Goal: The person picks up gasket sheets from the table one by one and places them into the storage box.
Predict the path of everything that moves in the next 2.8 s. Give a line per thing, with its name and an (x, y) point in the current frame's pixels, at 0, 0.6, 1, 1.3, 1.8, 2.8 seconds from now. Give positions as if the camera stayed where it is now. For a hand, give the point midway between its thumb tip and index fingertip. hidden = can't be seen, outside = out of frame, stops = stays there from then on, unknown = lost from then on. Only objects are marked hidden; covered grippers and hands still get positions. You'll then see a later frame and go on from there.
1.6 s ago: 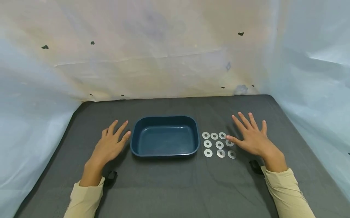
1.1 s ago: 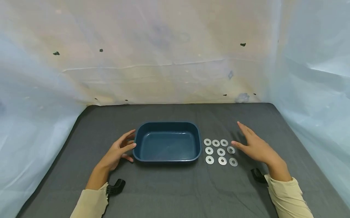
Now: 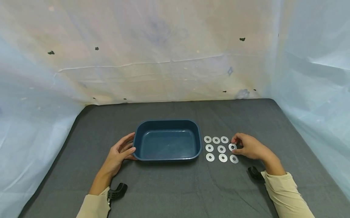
silver metal ring gasket: (232, 147) (234, 147) (235, 147) (235, 145) (235, 142) (231, 128)
right hand: (230, 149) (231, 148) (233, 150) (233, 148) (233, 145) (229, 131)

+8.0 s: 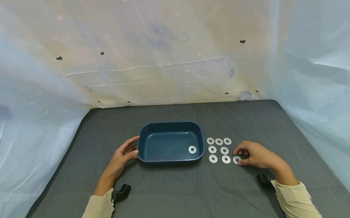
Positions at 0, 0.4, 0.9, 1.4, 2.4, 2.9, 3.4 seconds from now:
silver metal ring gasket: hidden (234, 158) (235, 157) (236, 158) (235, 153) (230, 148) (224, 145)

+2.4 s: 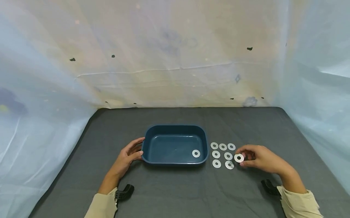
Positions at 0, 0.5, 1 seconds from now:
silver metal ring gasket: (239, 158) (234, 153) (228, 149)
right hand: (236, 160) (231, 156) (225, 153)

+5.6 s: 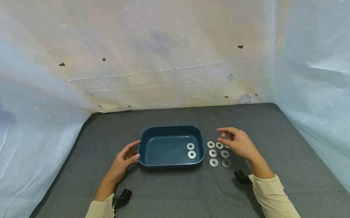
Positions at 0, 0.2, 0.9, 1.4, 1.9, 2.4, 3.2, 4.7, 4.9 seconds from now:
silver metal ring gasket: (227, 145) (227, 145) (227, 145) (228, 145) (228, 144) (229, 144) (229, 144) (228, 138) (228, 138)
right hand: (216, 137) (220, 137) (225, 143) (225, 146) (226, 146) (225, 145) (227, 145) (226, 140) (226, 139)

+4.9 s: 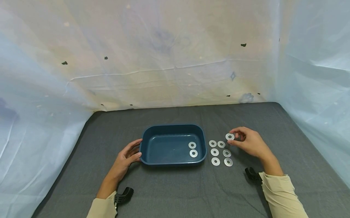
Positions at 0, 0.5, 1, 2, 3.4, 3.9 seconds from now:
silver metal ring gasket: (230, 137) (229, 136) (228, 135) (222, 137) (214, 139) (210, 140)
right hand: (227, 138) (227, 137) (225, 137) (220, 139) (212, 142) (208, 143)

